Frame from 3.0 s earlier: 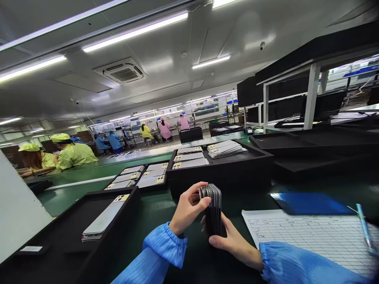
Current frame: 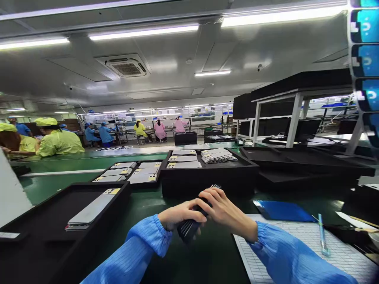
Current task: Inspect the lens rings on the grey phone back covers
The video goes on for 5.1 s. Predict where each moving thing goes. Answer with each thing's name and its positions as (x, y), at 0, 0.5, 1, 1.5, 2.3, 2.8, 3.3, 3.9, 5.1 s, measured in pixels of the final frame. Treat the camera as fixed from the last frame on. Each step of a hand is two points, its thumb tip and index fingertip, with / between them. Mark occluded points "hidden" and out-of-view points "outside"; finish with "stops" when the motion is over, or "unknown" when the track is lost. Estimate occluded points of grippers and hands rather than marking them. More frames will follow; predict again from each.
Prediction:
stack of grey phone back covers: (198, 215) (207, 218) (206, 204) (208, 205) (210, 203) (209, 200) (218, 186) (224, 188) (215, 208)
right hand: (207, 212)/(195, 204) (213, 241)/(199, 201) (226, 207)/(215, 171) (212, 192)/(211, 177) (215, 186)/(210, 179) (217, 180)/(215, 177) (234, 167)/(231, 163) (230, 172)/(227, 162) (234, 219)/(216, 197)

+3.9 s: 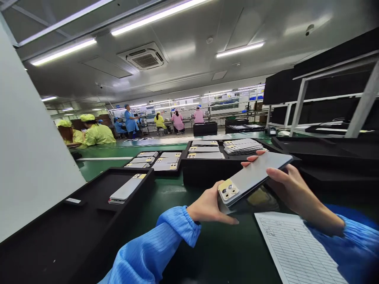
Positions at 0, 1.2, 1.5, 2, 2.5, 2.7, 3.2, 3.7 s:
stack of grey phone back covers: (253, 181) (241, 201) (235, 213) (230, 210) (220, 189) (229, 205) (224, 197) (220, 193)
left hand: (239, 225)/(233, 181) (223, 218)/(234, 192) (225, 230)/(236, 202) (220, 220)/(231, 196) (231, 197)/(213, 160) (240, 215)/(232, 187) (236, 212)/(226, 177) (232, 203)/(212, 166)
right hand: (264, 164)/(258, 153) (264, 215)/(241, 190) (247, 235)/(225, 198) (241, 228)/(224, 196) (223, 226)/(221, 185) (223, 244)/(219, 191) (224, 240)/(217, 189) (228, 224)/(220, 189)

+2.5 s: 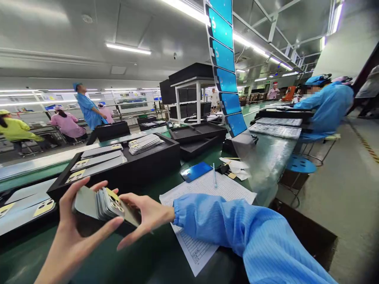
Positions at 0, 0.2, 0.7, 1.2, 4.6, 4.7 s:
stack of grey phone back covers: (110, 210) (126, 220) (120, 212) (116, 213) (146, 150) (147, 149)
left hand: (118, 214)/(89, 179) (136, 223)/(125, 197) (135, 221)/(119, 189) (127, 216)/(95, 185) (132, 212)/(133, 213) (132, 212)/(133, 214)
right hand: (123, 250)/(116, 200) (127, 270)/(115, 209) (126, 265)/(114, 208) (128, 243)/(120, 204) (140, 152)/(141, 151) (141, 152)/(141, 151)

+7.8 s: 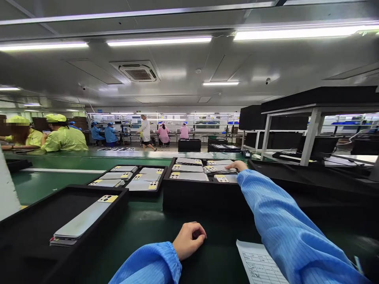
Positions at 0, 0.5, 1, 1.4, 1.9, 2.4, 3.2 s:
stack of grey phone back covers: hidden hidden (236, 164) (219, 200) (207, 225) (204, 230) (199, 232)
left hand: (204, 237)/(207, 240) (204, 237)/(207, 240) (205, 237)/(207, 241) (198, 214)/(198, 206) (196, 230)/(186, 217) (196, 229)/(190, 222) (191, 225)/(184, 220)

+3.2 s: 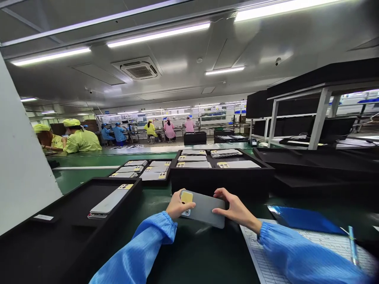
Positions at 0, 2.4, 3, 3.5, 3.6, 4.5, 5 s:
stack of grey phone back covers: (203, 208) (200, 229) (197, 226) (196, 227) (195, 227) (194, 225) (198, 229)
left hand: (196, 203)/(190, 200) (203, 204)/(200, 193) stops
right hand: (214, 212)/(213, 198) outside outside outside outside outside outside

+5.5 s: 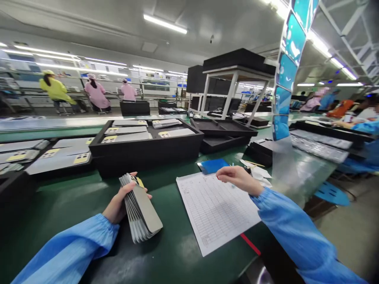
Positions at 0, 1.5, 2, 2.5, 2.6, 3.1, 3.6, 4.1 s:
stack of grey phone back covers: (140, 208) (146, 206) (147, 204) (148, 203) (145, 205) (149, 215) (149, 204) (152, 202)
blue phone back cover: (213, 166) (193, 158) hidden hidden hidden hidden hidden hidden
right hand: (217, 177)/(217, 179) (189, 156)/(187, 157) unknown

